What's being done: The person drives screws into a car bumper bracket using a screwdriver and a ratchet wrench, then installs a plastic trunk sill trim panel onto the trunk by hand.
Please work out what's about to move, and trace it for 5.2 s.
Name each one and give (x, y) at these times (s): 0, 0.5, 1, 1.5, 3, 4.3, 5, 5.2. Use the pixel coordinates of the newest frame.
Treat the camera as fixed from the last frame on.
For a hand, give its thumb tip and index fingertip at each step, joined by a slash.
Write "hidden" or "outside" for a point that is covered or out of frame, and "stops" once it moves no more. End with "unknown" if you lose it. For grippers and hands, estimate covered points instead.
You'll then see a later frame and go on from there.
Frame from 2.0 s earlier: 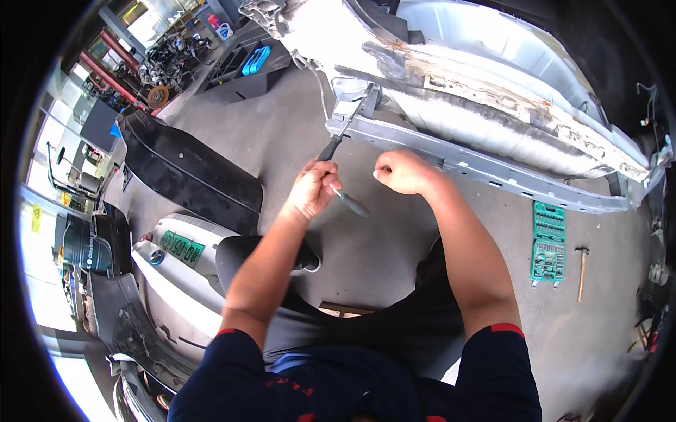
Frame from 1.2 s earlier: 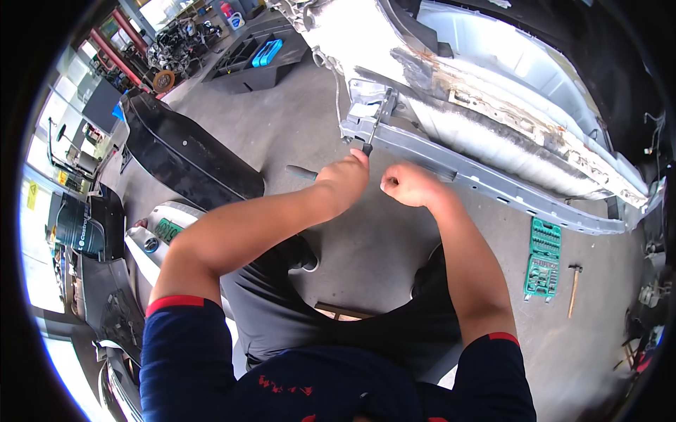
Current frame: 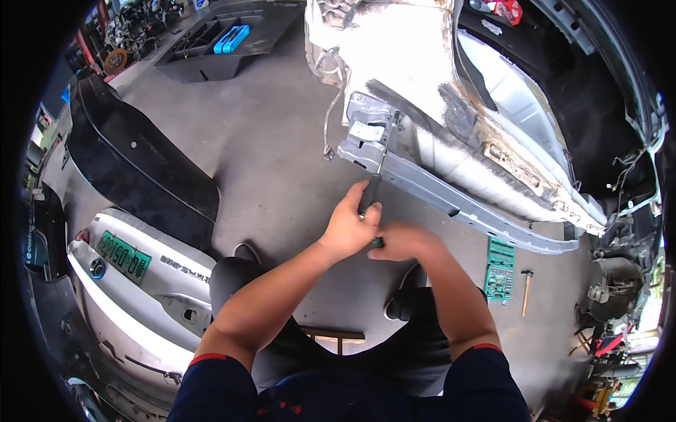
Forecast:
left hand: (376, 206)/(370, 182) (372, 211)/(359, 180) (374, 204)/(372, 187) (378, 199)/(376, 181) (380, 202)/(365, 175) (418, 384)/(451, 418) outside outside
right hand: (368, 254)/(381, 245) (324, 239)/(327, 236) (374, 261)/(382, 252) (389, 268)/(406, 260) (306, 221)/(314, 221) (375, 242)/(391, 239) stops

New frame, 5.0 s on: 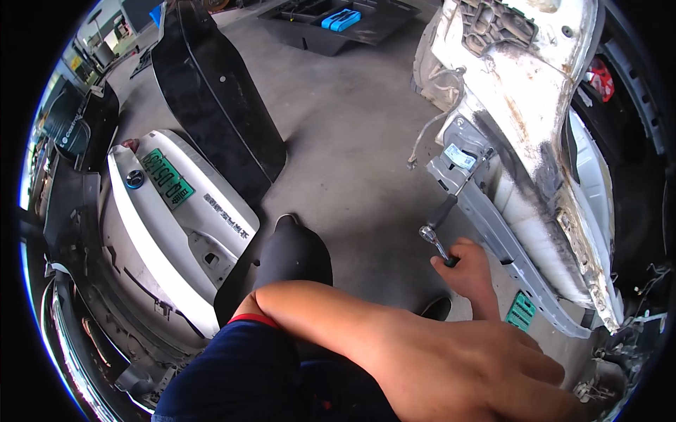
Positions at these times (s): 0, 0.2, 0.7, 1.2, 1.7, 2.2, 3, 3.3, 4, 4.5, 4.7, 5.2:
black-handled socket screwdriver: (454, 197) (454, 198) (454, 198) (456, 197) (466, 206) (458, 198) (461, 202) (464, 197) (459, 199) (466, 207) stops
green-handled ratchet wrench: (443, 250) (442, 250) (442, 250) (437, 249) (400, 228) hidden hidden (435, 262) (429, 262) (441, 264) (446, 265) (426, 264)
right hand: (437, 261)/(452, 264) (438, 262)/(453, 266) (438, 262)/(454, 266) (434, 262)/(443, 260) (388, 221)/(381, 220) (407, 247)/(418, 243) (387, 230)/(387, 224) (439, 282)/(443, 281) (439, 283)/(444, 281) (462, 266)/(463, 262) (474, 269)/(472, 265) (489, 282)/(486, 276)

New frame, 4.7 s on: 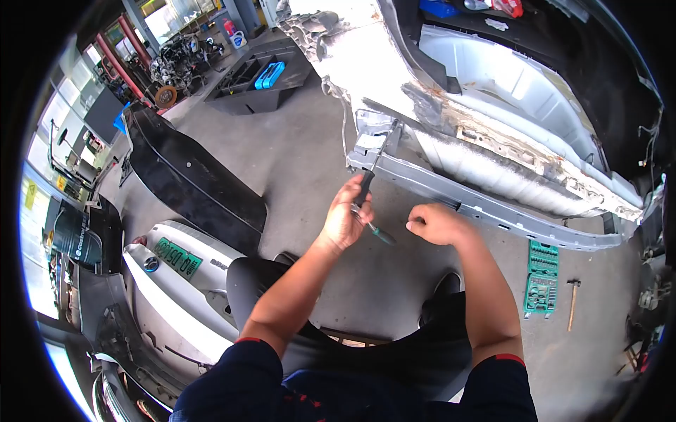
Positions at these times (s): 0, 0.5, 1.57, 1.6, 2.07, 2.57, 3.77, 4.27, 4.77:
black-handled socket screwdriver: (370, 173) (375, 175) (380, 177) (380, 177) (380, 179) (379, 178) (383, 180) (378, 176) (374, 172)
left hand: (358, 186)/(365, 179) (374, 199)/(363, 175) (374, 193)/(371, 182) (378, 196)/(369, 180) (377, 195)/(374, 194) (378, 202)/(365, 196) (379, 196)/(373, 189) stops
right hand: (409, 224)/(414, 223) (432, 230)/(434, 227) (422, 235)/(423, 231) (421, 236)/(422, 233) (421, 235)/(422, 232) (415, 237)/(416, 233) (418, 241)/(419, 238) stops

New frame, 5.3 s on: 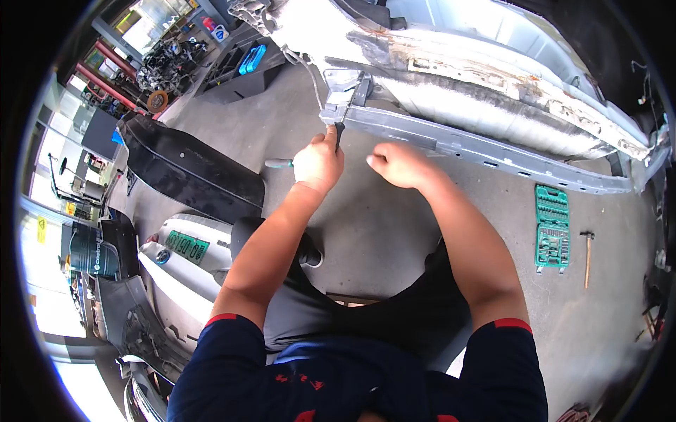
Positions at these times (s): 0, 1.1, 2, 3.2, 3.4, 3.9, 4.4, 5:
green-handled ratchet wrench: (285, 164) hidden hidden (364, 185) (360, 184) (352, 181) (358, 179) (365, 177)
left hand: (336, 150)/(331, 128) (340, 149)/(339, 152) (339, 146)/(326, 142) (335, 139)/(350, 137) (344, 144)/(341, 142) (328, 137)/(338, 132) (345, 146)/(341, 142) (334, 139)/(344, 134)
right hand: (371, 160)/(378, 164) (333, 114)/(338, 135) (332, 115)/(335, 137) (356, 196)/(365, 186) (325, 186)/(331, 184) (340, 188)/(353, 184) (325, 181)/(331, 176) (354, 186)/(365, 183)

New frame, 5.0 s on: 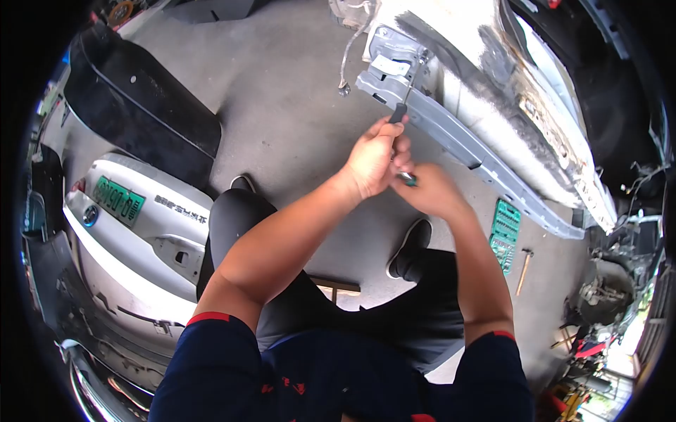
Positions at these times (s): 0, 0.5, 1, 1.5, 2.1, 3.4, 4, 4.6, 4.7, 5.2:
black-handled socket screwdriver: (402, 104) (405, 109) (400, 105) (398, 104) (384, 144) (342, 234) (337, 233) (367, 259) (381, 254) (440, 241)
green-handled ratchet wrench: (408, 178) hidden hidden hidden (368, 215) (334, 299) (325, 298) (350, 317) (355, 320) (433, 306)
left hand: (400, 127)/(408, 124) (404, 132)/(397, 132) (397, 134)/(382, 125) (396, 134)/(382, 128) (379, 172)/(381, 168) (323, 267)/(339, 257) (319, 266)/(336, 256) (358, 310)/(359, 282) (368, 306)/(371, 275) (400, 58)/(406, 58)
right hand: (394, 186)/(404, 184) (375, 173)/(379, 164) (342, 163)/(348, 162) (342, 150)/(345, 149) (442, 161)/(434, 151) (436, 130)/(427, 119) (423, 133)/(412, 120) (406, 153)/(412, 131) (430, 149)/(434, 129) (474, 137)/(468, 117)

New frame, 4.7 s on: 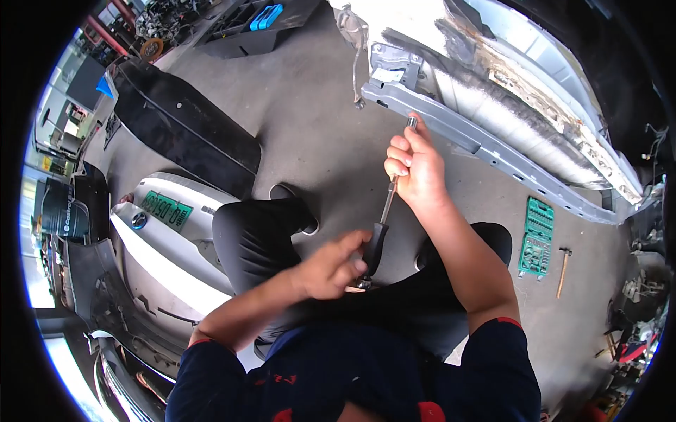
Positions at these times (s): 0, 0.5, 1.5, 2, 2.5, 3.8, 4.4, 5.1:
black-handled socket screwdriver: (382, 223) (426, 200) (425, 193) (426, 192) (410, 190) (388, 208) (388, 209) (376, 204)
green-handled ratchet wrench: (360, 285) (419, 255) (424, 240) (423, 236) (404, 234) (380, 262) (380, 262) (366, 254)
white label sticker: (388, 75) (394, 76) (392, 76) (392, 75) (379, 69) (327, 145) (347, 146) (319, 122)
left hand: (362, 257)/(370, 236) (391, 67)/(399, 66) (394, 70)/(396, 68) (382, 73)/(385, 71) (374, 67)/(377, 67) (321, 138)/(327, 153) (350, 151)/(345, 148) (350, 171)/(363, 187)
right hand: (410, 128)/(412, 112) (446, 111)/(442, 97) (433, 112)/(429, 100) (435, 116)/(431, 103) (420, 117)/(417, 105) (400, 125)/(399, 111) (400, 124)/(398, 112) (390, 123)/(391, 112)

